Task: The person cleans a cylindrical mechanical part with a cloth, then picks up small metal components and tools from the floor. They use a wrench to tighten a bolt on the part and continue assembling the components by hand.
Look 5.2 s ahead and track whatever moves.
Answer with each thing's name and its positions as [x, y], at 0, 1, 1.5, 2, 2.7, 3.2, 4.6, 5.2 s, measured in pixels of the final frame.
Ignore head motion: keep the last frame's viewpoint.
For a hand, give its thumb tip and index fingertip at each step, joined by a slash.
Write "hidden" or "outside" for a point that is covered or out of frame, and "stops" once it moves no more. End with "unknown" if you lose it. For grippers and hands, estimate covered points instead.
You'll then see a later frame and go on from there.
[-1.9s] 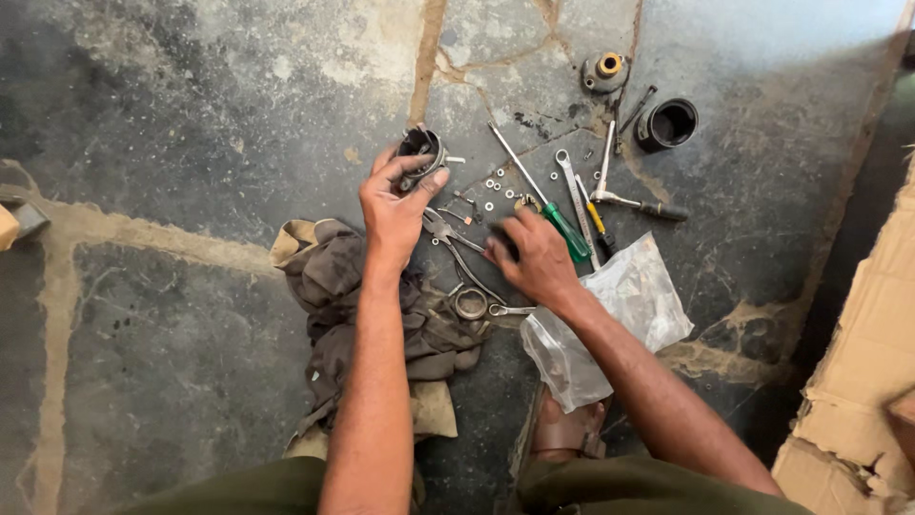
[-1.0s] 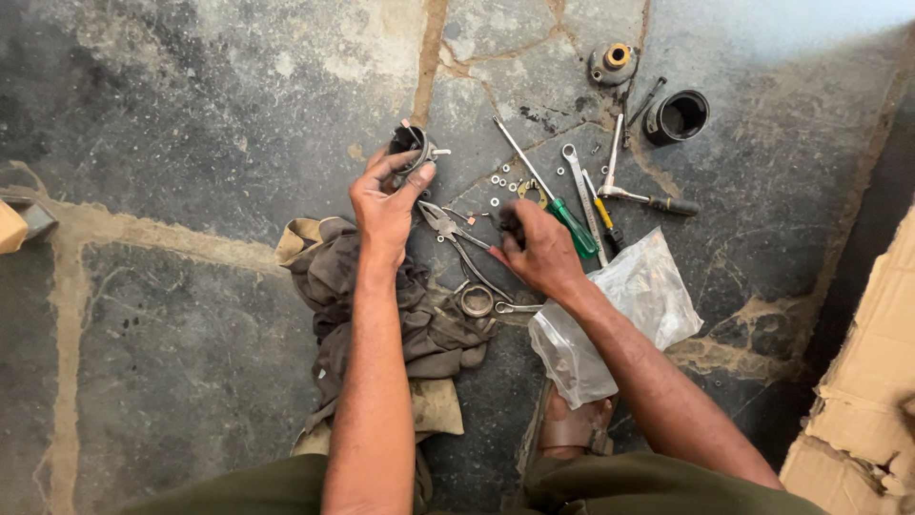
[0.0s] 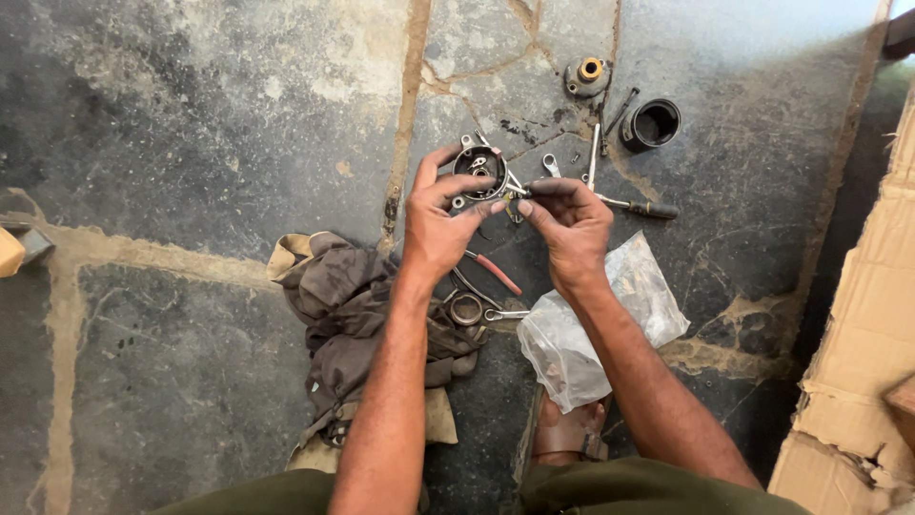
round metal motor end housing: [479, 172] [481, 169] [434, 153] [436, 165] [418, 168] [416, 171] [423, 178] [426, 178]
red-handled pliers: [469, 262] [469, 262] [451, 256] [452, 270] stops
small black insulating washer: [525, 192] [517, 178] [464, 154] [465, 166] [445, 167] [444, 170] [450, 178] [452, 180]
left hand: [501, 208]/[491, 177] [495, 206]/[494, 177] [451, 181]/[447, 158] [455, 189]/[450, 168] [437, 192]/[431, 172] [435, 195]/[429, 174] [442, 202]/[437, 183] [443, 203]/[439, 187]
right hand: [525, 206]/[539, 185] [520, 189]/[522, 171] [467, 282]/[475, 242] [461, 283]/[488, 265] [500, 209]/[502, 189] [487, 198]/[482, 189] [495, 216]/[487, 204] [487, 209]/[487, 192]

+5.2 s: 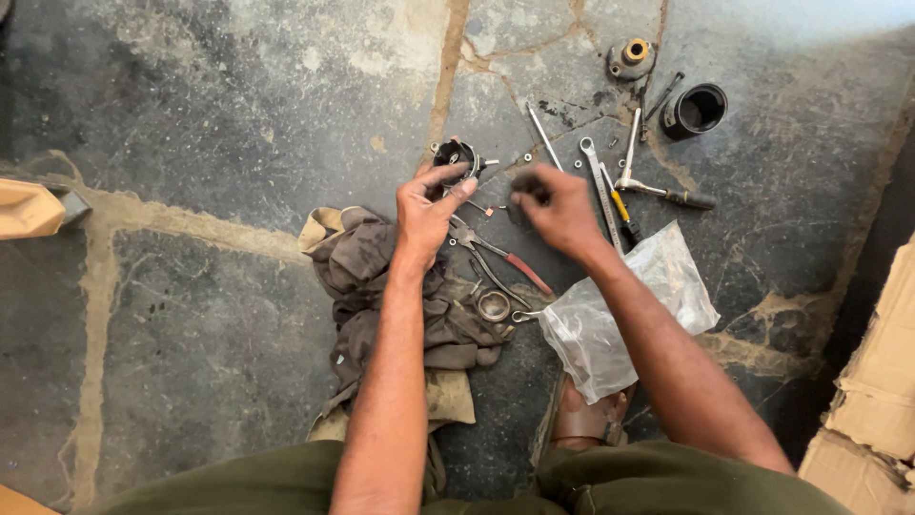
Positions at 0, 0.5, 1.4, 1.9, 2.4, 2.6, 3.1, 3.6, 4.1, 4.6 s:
round metal motor end housing: [456, 160] [481, 167] [500, 168] [505, 162] [512, 162] [517, 165] [514, 161] [511, 160] [502, 157] [475, 156]
small steel washer: [516, 195] [526, 172] [537, 164] [536, 162] hidden hidden hidden hidden hidden hidden
small steel washer: hidden hidden hidden hidden [565, 165] [564, 165] [561, 163] [553, 163] [535, 162] [509, 156]
left hand: [472, 186]/[468, 169] [494, 194]/[493, 173] [510, 191]/[511, 172] [524, 189]/[517, 166] [533, 190]/[528, 166] [535, 193]/[531, 167] [529, 191]/[528, 169] [530, 189]/[526, 165] [520, 187]/[513, 162] [495, 182]/[486, 161]
right hand: [515, 194]/[516, 177] [529, 167]/[525, 158] [548, 163]/[539, 152] [537, 172]/[541, 148] [575, 162]/[571, 151] [574, 159]/[567, 152] [574, 158]/[561, 158] [562, 159]/[561, 156] [573, 151]/[569, 147] [545, 194]/[530, 175]

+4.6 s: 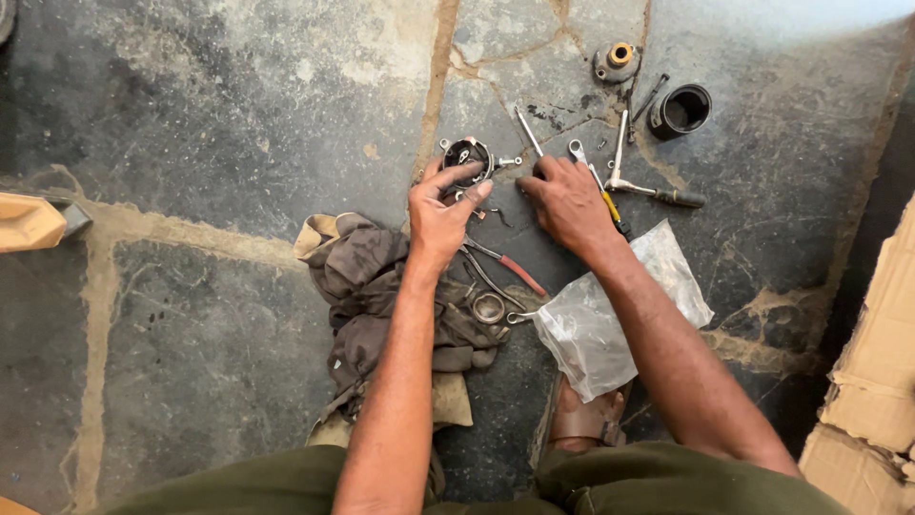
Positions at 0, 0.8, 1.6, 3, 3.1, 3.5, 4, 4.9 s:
round metal motor end housing: [467, 162] [482, 165] [495, 171] [490, 164] [491, 165] [491, 168] [513, 171] [506, 177]
left hand: [487, 187]/[479, 167] [501, 194]/[494, 169] [512, 200]/[505, 174] [506, 196]/[501, 169] [509, 194]/[502, 169] [509, 197]/[503, 172] [530, 202]/[523, 175] [515, 214]/[518, 184]
right hand: [538, 198]/[523, 180] [534, 185]/[541, 166] [542, 164]/[546, 186] [548, 187]/[545, 160] [545, 189]/[542, 173] [554, 178]/[544, 160] [554, 160]/[552, 195] [548, 178]/[548, 197]

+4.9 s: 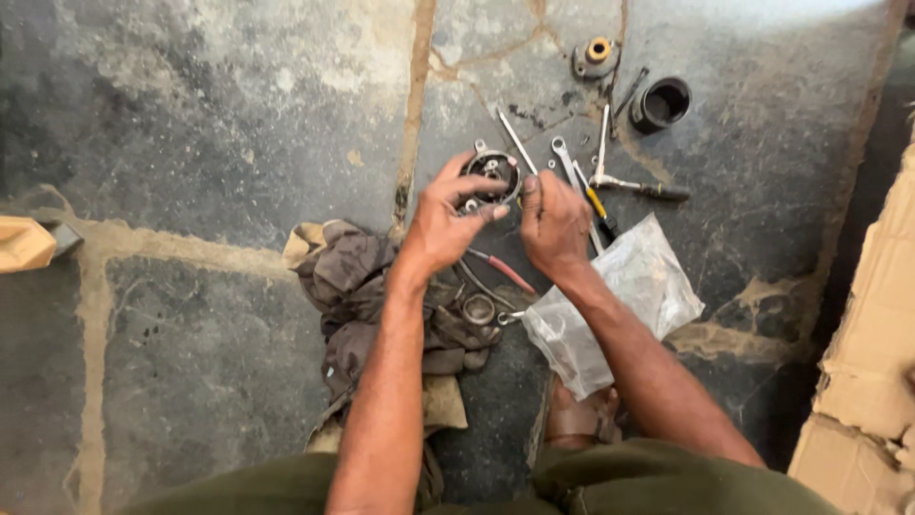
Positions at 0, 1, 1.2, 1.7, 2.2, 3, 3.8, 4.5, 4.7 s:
round metal motor end housing: [492, 177] [498, 174] [506, 176] [516, 176] [520, 170] [442, 152] [489, 176] [453, 175] [457, 176]
long steel ring spanner: [516, 316] [516, 316] [516, 316] [516, 316] [516, 316] [550, 321] [582, 256] [659, 184] [648, 190]
small steel nut: hidden hidden hidden [548, 192] [528, 180] [485, 153] [522, 189] [483, 181] [488, 182]
left hand: [502, 214]/[504, 183] [513, 212]/[513, 182] [515, 214]/[516, 183] [524, 212]/[527, 181] [525, 210]/[528, 177] [459, 171]/[439, 117] [478, 146]/[495, 140] [433, 147]/[455, 146] [437, 148]/[457, 147]
right hand: [533, 177]/[535, 196] [533, 180]/[540, 192] [540, 177]/[547, 198] [551, 168]/[551, 209] [563, 171]/[556, 205] [537, 323]/[529, 313] [587, 237]/[568, 186] [635, 207]/[622, 184] [690, 250]/[666, 205]

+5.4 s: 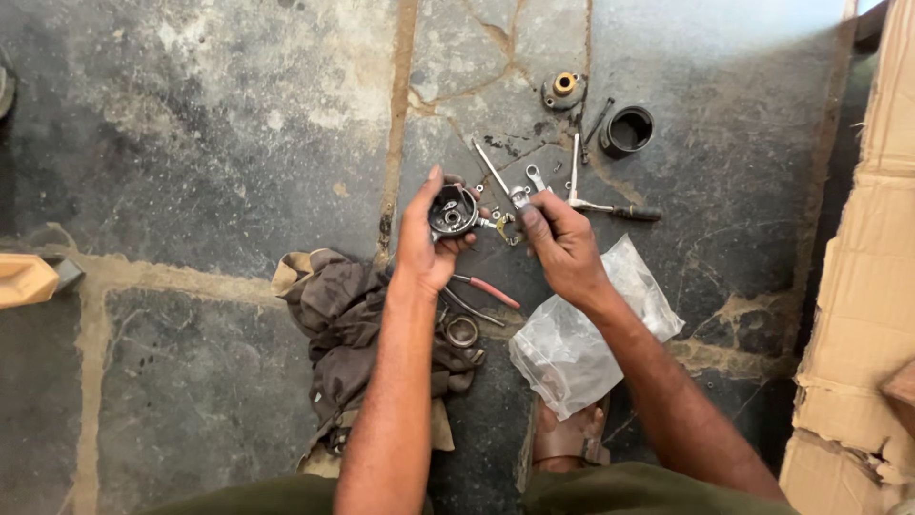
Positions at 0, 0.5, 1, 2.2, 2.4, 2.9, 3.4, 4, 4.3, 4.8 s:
round metal motor end housing: [452, 212] [445, 198] [475, 181] [481, 196] [478, 212] [490, 199] [499, 202] [496, 212] [504, 228] [514, 231]
long steel ring spanner: [550, 243] [573, 189] [595, 110] [573, 219] [568, 198] [552, 250] [538, 246] [582, 244] [597, 214] [607, 204]
left hand: [432, 172]/[453, 182] [426, 152]/[454, 167] [468, 129]/[496, 144] [492, 155]/[484, 173] [486, 166]/[494, 193] [463, 149]/[502, 169] [489, 164]/[496, 168] [505, 166]/[505, 188] [511, 181]/[521, 210] [514, 183]/[535, 211]
right hand: [529, 210]/[515, 219] [506, 237]/[514, 224] [563, 190]/[524, 172] [552, 234]/[525, 208] [539, 229]/[530, 217] [550, 216]/[539, 253] [529, 233]/[523, 254] [535, 238]/[537, 227] [552, 245]/[548, 245] [563, 248]/[558, 241]

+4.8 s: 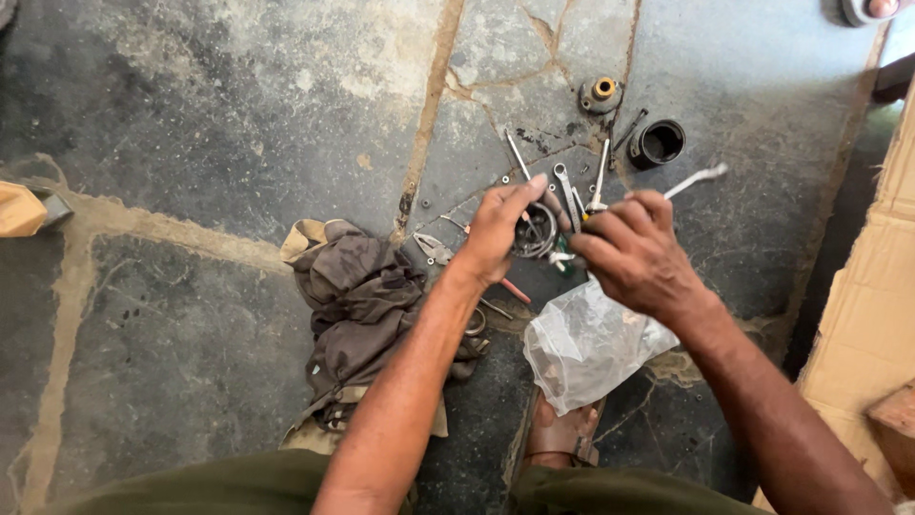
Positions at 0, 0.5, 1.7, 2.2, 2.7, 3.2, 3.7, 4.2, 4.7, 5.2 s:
round metal motor end housing: [532, 229] [529, 225] [542, 220] [544, 220] [540, 201] [550, 220] [549, 236] [562, 242] [562, 240] [487, 183]
long steel ring spanner: [638, 212] [616, 222] [615, 238] [597, 255] [609, 239] [695, 208] [671, 205] [682, 222] [665, 232] [704, 205]
left hand: [539, 181]/[555, 211] [529, 179]/[548, 206] [540, 176]/[559, 202] [537, 170]/[557, 191] [539, 144]/[561, 172] [561, 163]/[554, 173] [562, 185]/[564, 209] [578, 185]/[582, 214] [578, 183]/[583, 214] [465, 114]/[505, 157]
right hand: [580, 251]/[576, 243] [571, 251]/[572, 251] [581, 242]/[581, 252] [591, 243]/[568, 250] [622, 245]/[598, 245] [607, 249]/[602, 247] [581, 270]/[594, 256] [593, 279]/[604, 267] [591, 277]/[603, 270] [642, 229]/[656, 234]

